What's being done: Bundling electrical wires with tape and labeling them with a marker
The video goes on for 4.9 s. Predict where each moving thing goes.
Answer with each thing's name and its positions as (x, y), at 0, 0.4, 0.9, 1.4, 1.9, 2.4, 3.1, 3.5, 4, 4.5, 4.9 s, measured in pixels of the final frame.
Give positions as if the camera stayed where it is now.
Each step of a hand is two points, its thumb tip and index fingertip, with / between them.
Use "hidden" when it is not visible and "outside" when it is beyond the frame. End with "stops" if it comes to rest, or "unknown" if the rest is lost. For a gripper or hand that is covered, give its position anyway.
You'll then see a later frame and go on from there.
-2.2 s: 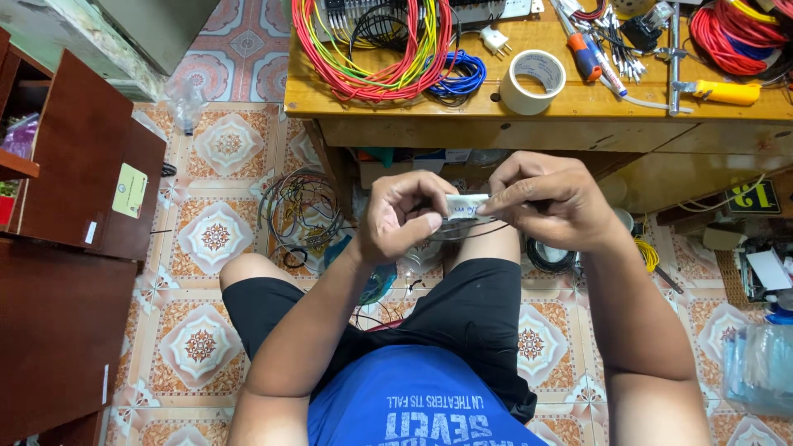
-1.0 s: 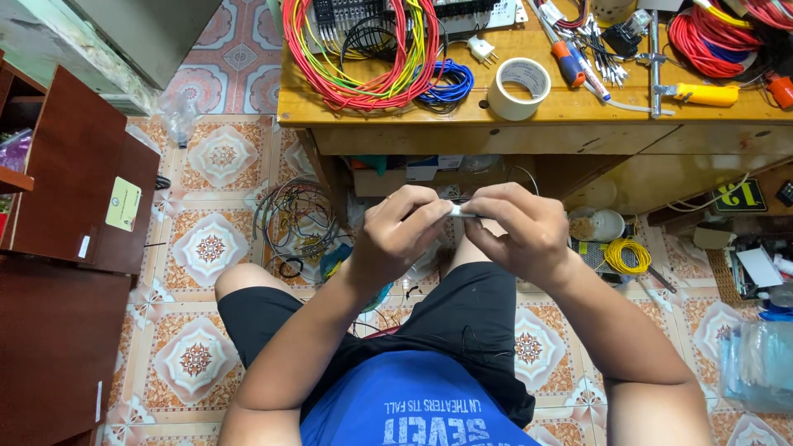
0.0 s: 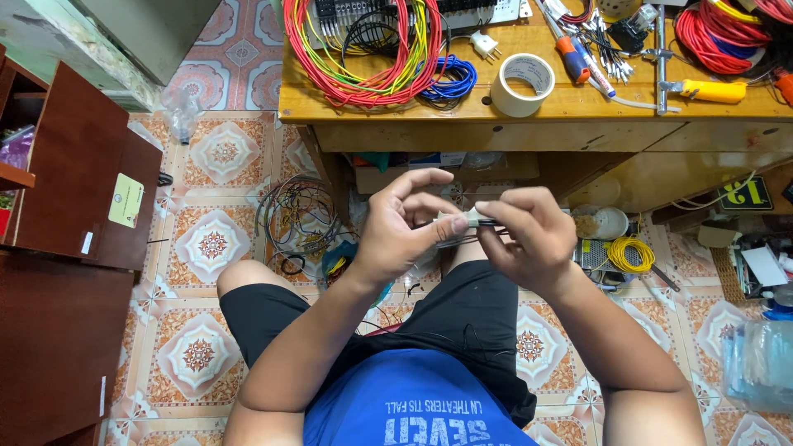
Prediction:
coil of black wire: (465, 230) (466, 230) (456, 237) (459, 237) (439, 257) (434, 248) (374, 274) (402, 208) (433, 164) (459, 153) (463, 158)
roll of masking tape: (522, 85) (522, 85) (522, 85) (522, 85) (522, 85) (522, 85) (525, 88) (498, 108) (489, 161) (490, 185) (488, 186)
masking tape label with writing: (468, 219) (473, 226) (455, 217) (459, 207) (440, 237) hidden hidden hidden hidden hidden hidden
left hand: (467, 223)/(453, 177) (467, 225)/(462, 195) (457, 217)/(451, 182) (451, 206)/(450, 201) (445, 222)/(446, 240) (399, 237)/(414, 247) (384, 268)/(385, 268) (420, 218)/(416, 172) (466, 200)/(462, 192) (488, 214)/(475, 204) (493, 192)/(474, 179)
right hand: (478, 212)/(479, 204) (460, 236)/(457, 218) (472, 224)/(475, 217) (470, 214)/(471, 216) (456, 242)/(455, 245) (455, 231)/(449, 235) (518, 110)/(522, 101) (484, 153)/(498, 141) (540, 195)/(534, 182) (507, 164)/(508, 161) (509, 157)/(510, 160)

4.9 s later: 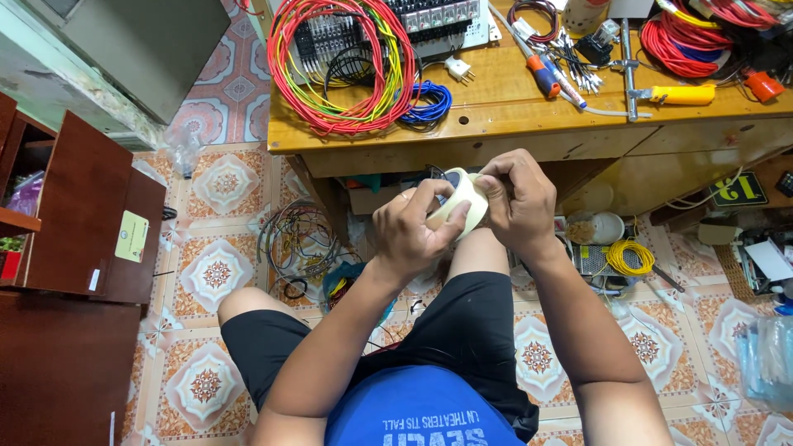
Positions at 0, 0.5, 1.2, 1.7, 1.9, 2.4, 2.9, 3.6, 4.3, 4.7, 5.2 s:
coil of black wire: (436, 177) hidden hidden hidden (402, 256) (401, 229) (387, 224) (361, 215) (392, 248) (397, 255) (403, 272)
roll of masking tape: (457, 202) (441, 202) (452, 215) (441, 237) (423, 229) (434, 268) (423, 285) (493, 111) (480, 116) stops
torn strip of masking tape: hidden (472, 198) (465, 203) (493, 213) (507, 218) (468, 189) (415, 227) (515, 40) (396, 197) (416, 195) (385, 236)
masking tape label with writing: hidden hidden (369, 216) hidden hidden hidden hidden (341, 254) (355, 271) (363, 280) (397, 293)
left hand: (468, 207)/(449, 196) (457, 198)/(454, 179) (457, 202)/(456, 195) (449, 201)/(455, 194) (421, 191)/(425, 183) (420, 257)/(410, 212) (409, 253)/(394, 235) (305, 216)/(302, 188) (400, 248)/(392, 230) (368, 239)/(377, 257) (401, 253)/(405, 279)
right hand: (481, 173)/(484, 176) (485, 184)/(488, 191) (466, 197)/(464, 193) (459, 212)/(456, 209) (498, 221)/(502, 214) (439, 251)/(492, 187) (421, 281)/(423, 241) (501, 94)/(520, 22) (412, 247)/(407, 183) (433, 229)/(421, 185) (410, 258)/(386, 226)

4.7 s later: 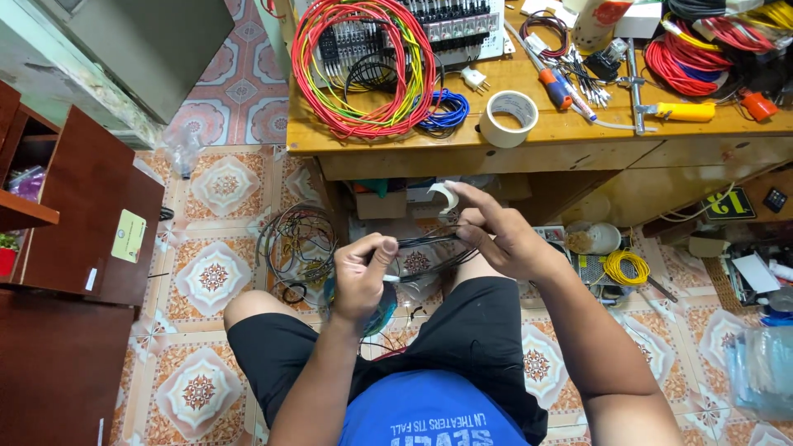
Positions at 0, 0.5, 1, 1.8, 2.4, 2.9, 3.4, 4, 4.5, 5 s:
coil of black wire: (425, 254) (431, 271) (434, 247) (438, 248) (451, 245) (445, 243) (453, 255) (463, 260) stops
torn strip of masking tape: (445, 196) (415, 235) (467, 184) (452, 192) (466, 170) (508, 172) (488, 211) (483, 226) (481, 230) (470, 215)
masking tape label with writing: (390, 279) (425, 292) (454, 272) (473, 258) (475, 253) (477, 249) (488, 275) hidden hidden hidden
left hand: (397, 238)/(404, 256) (428, 253)/(431, 279) (381, 241)/(394, 232) (409, 230)/(423, 230) (438, 216)/(445, 213) (439, 207)/(443, 205) (453, 221)/(460, 223) (462, 224)/(467, 224) (471, 244)/(475, 222) (462, 233)/(468, 227)
right hand: (461, 230)/(450, 186) (440, 257)/(417, 225) (475, 205)/(472, 169) (464, 216)/(459, 176) (470, 202)/(475, 163) (519, 179)/(519, 168) (481, 219)/(470, 211) (472, 245)/(455, 219) (480, 251)/(450, 206) (482, 228)/(471, 166)

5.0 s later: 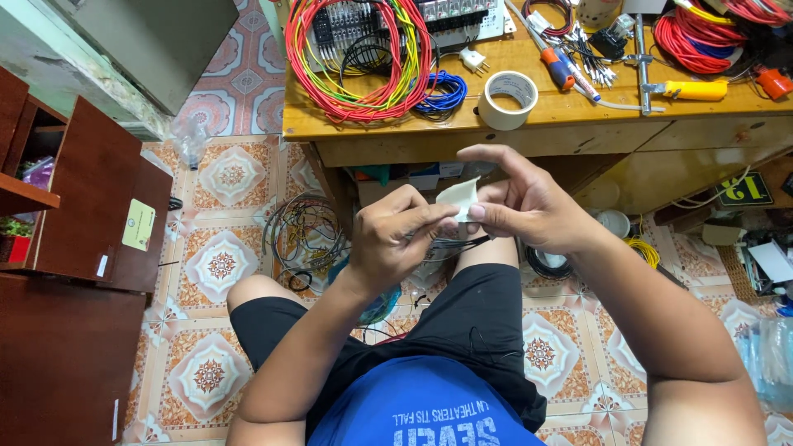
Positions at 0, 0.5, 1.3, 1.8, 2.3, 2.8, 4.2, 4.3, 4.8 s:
coil of black wire: (452, 238) (451, 224) (447, 214) (448, 218) (441, 211) (447, 203) (451, 227) stops
torn strip of masking tape: (458, 198) (448, 189) (445, 186) (439, 194) (446, 200) (453, 194) (448, 201) (448, 198) (450, 206)
left hand: (449, 216)/(455, 209) (449, 210)/(452, 196) (438, 207)/(445, 196) (439, 202)/(443, 194) (441, 189)/(438, 191) (444, 189)/(444, 189) (453, 206)/(458, 210) (447, 203)/(457, 213) (446, 217)/(441, 184)
right hand: (472, 212)/(460, 149) (469, 200)/(476, 147) (462, 187)/(474, 144) (454, 198)/(451, 193) (456, 190)/(464, 191) (459, 185)/(464, 189) (456, 189)/(451, 190) (457, 189)/(452, 191) (453, 194)/(450, 199)

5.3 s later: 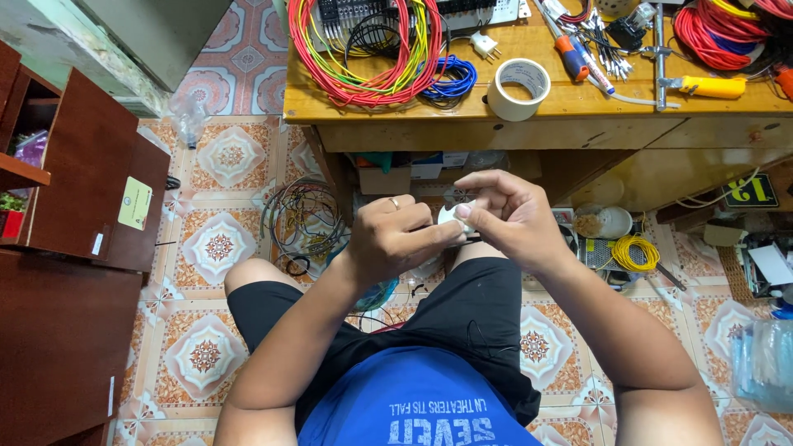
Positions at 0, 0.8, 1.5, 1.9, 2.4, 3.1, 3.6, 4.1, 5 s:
coil of black wire: (461, 235) (453, 234) (415, 282) (400, 278) (408, 278) (432, 285) (420, 270) (423, 255) hidden
torn strip of masking tape: (452, 217) (460, 212) hidden hidden (402, 256) hidden hidden (391, 274) hidden
left hand: (452, 227)/(463, 224) (457, 215)/(452, 212) (415, 275)/(415, 288) (388, 261)/(407, 271) (407, 256)/(411, 258) (409, 275)/(417, 294) (373, 269)/(384, 285) (393, 277)/(403, 273) (288, 298)/(282, 297)
right hand: (458, 212)/(459, 181) (473, 201)/(470, 180) (414, 259)/(417, 262) (406, 253)/(404, 255) (419, 250)/(414, 251) (439, 277)/(435, 268) (454, 280)/(458, 286) (460, 253)/(452, 258) unknown

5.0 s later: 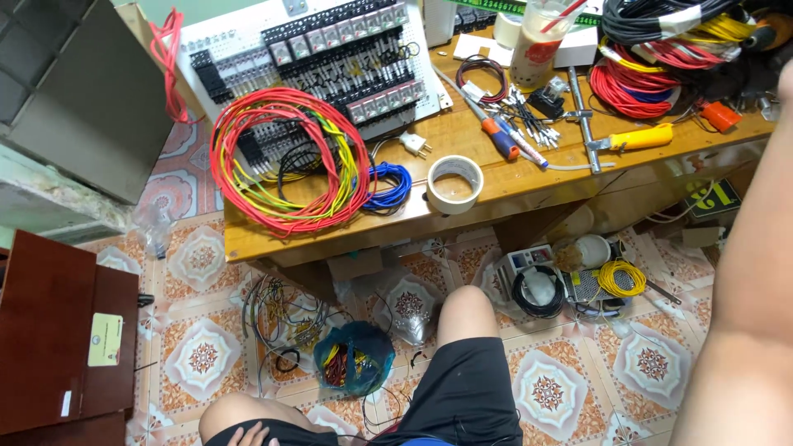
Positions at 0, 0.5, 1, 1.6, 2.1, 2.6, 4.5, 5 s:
left hand: (272, 426)/(266, 423) (273, 425)/(274, 423) (269, 430)/(271, 424) (314, 436)/(305, 424) outside (207, 434)/(208, 435) unknown

